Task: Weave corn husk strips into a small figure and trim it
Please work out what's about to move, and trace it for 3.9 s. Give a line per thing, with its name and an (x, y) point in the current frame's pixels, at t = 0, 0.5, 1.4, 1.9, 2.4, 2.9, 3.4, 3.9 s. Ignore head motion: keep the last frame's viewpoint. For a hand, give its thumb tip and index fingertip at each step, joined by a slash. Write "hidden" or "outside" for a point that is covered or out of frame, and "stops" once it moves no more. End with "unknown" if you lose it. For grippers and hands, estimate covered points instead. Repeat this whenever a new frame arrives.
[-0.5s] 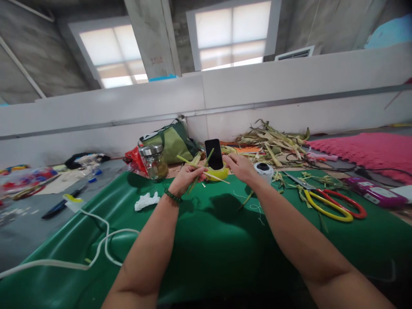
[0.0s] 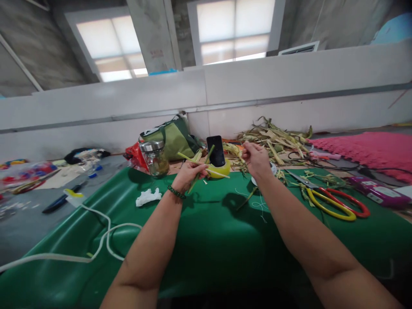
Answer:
woven corn husk strips: (202, 167) (214, 174) (213, 168) (208, 168) (213, 169) (209, 164) (208, 162) (213, 166)
left hand: (212, 166)/(209, 170) (222, 179)/(215, 184) (219, 173)/(219, 165) (215, 168)/(217, 163) (216, 172)/(220, 169) (211, 162)/(207, 162) (209, 160)/(207, 161) (217, 167)/(215, 166)
right hand: (239, 140)/(238, 149) (209, 171)/(212, 172) (217, 168)/(215, 171) (208, 177)/(206, 180) (213, 163)/(223, 170) (220, 156)/(221, 163) (213, 174)/(208, 163) (212, 165)/(217, 169)

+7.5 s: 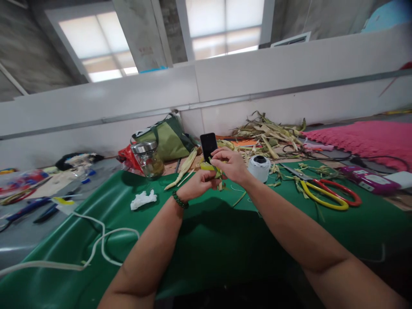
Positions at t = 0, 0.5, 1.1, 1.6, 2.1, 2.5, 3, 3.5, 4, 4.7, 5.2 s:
woven corn husk strips: (216, 173) (215, 171) (209, 167) (209, 165) (208, 166) (208, 165) (217, 170) (214, 167) (210, 168) (209, 175) (209, 171)
left hand: (226, 183)/(220, 185) (221, 174)/(215, 182) (215, 166)/(212, 174) (212, 162)/(209, 170) (213, 164)/(209, 169) (213, 164)/(207, 173) (224, 172)/(221, 179) (219, 167)/(215, 172) (217, 168)/(206, 175) (222, 180)/(216, 183) (212, 162)/(215, 172)
right hand: (212, 160)/(213, 164) (207, 161)/(217, 168) (208, 160)/(219, 169) (213, 154)/(222, 166) (213, 154)/(223, 165) (216, 154)/(222, 165) (212, 162)/(219, 169) (212, 156)/(221, 166) (214, 170)/(221, 176) (206, 172)/(208, 178) (212, 169)/(216, 171)

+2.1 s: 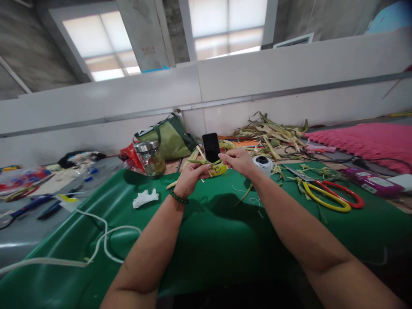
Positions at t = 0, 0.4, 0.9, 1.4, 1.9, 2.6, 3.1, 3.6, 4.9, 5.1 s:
woven corn husk strips: (210, 166) (210, 165) (219, 170) (216, 166) (212, 167) (211, 174) (211, 171) (213, 172) (216, 166) (218, 166)
left hand: (215, 163)/(211, 168) (215, 163)/(209, 172) (226, 172)/(223, 178) (221, 166)/(217, 171) (219, 167)/(208, 175) (224, 179)/(218, 183) (214, 162)/(217, 171) (217, 167)/(211, 174) (222, 182)/(214, 156) (222, 184)/(216, 157)
right hand: (216, 154)/(225, 165) (218, 153)/(224, 165) (215, 162)/(221, 168) (214, 156)/(223, 165) (216, 170)/(222, 175) (208, 172)/(210, 177) (214, 169)/(217, 171) (216, 173)/(224, 177) (219, 170)/(221, 170) (221, 167)/(222, 167)

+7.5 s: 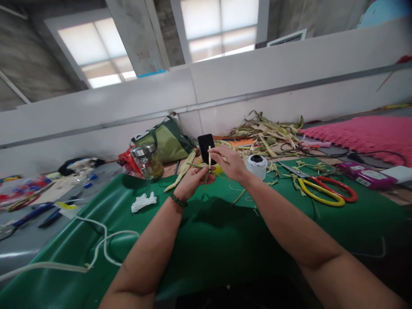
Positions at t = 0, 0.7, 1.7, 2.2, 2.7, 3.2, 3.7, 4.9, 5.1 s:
woven corn husk strips: (209, 169) (208, 166) (213, 172) (207, 164) (198, 163) (199, 164) (199, 164) (207, 174) (207, 174)
left hand: (213, 167)/(214, 173) (203, 159)/(207, 156) (209, 177)/(207, 186) (205, 170)/(206, 174) (202, 161)/(202, 168) (208, 163)/(200, 172) (199, 156)/(204, 165) (211, 169)/(210, 179) (212, 170)/(209, 180)
right hand: (210, 154)/(208, 158) (202, 172)/(204, 168) (211, 173)/(215, 172) (213, 168)/(214, 163) (212, 154)/(221, 155) (205, 166)/(204, 168) (208, 164)/(208, 167) (208, 168)/(207, 169) (208, 155)/(210, 164)

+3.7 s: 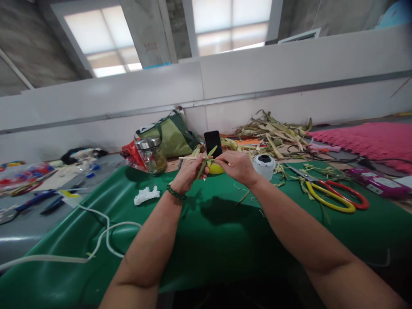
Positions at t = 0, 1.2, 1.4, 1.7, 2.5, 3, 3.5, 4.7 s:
woven corn husk strips: (206, 160) (215, 171) (214, 170) (212, 170) (209, 168) (210, 162) (208, 163) (217, 157)
left hand: (207, 152)/(211, 162) (220, 166)/(217, 176) (221, 166)/(216, 176) (218, 163)/(215, 172) (210, 160)/(209, 162) (215, 162)/(211, 168) (210, 162)/(204, 171) (226, 155)/(219, 165)
right hand: (215, 160)/(214, 164) (217, 164)/(214, 165) (217, 151)/(218, 160) (220, 151)/(221, 159) (214, 168)/(213, 169) (210, 166)/(212, 172) (208, 168)/(210, 176) (220, 144)/(221, 156)

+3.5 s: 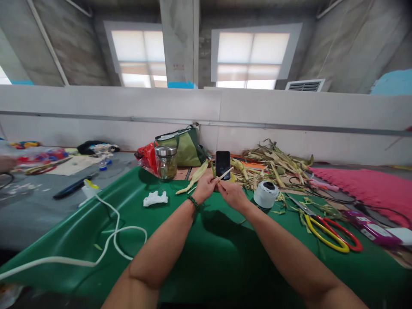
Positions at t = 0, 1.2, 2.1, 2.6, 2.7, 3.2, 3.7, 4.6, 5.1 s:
woven corn husk strips: (218, 179) (229, 176) (232, 184) (223, 182) (226, 185) (219, 175) (223, 181) (222, 185) (225, 182)
left hand: (220, 179)/(214, 186) (238, 176)/(229, 183) (237, 181)/(229, 193) (227, 172)/(228, 186) (231, 178)/(228, 187) (224, 170)/(225, 178) (228, 179)/(226, 185) (227, 186)/(223, 194) (223, 184)/(228, 184)
right hand: (218, 184)/(218, 191) (234, 165)/(232, 175) (233, 174)/(233, 184) (226, 186)/(232, 197) (225, 190)/(231, 200) (228, 181)/(228, 202) (217, 191)/(221, 207) (226, 189)/(229, 189) (234, 181)/(231, 185)

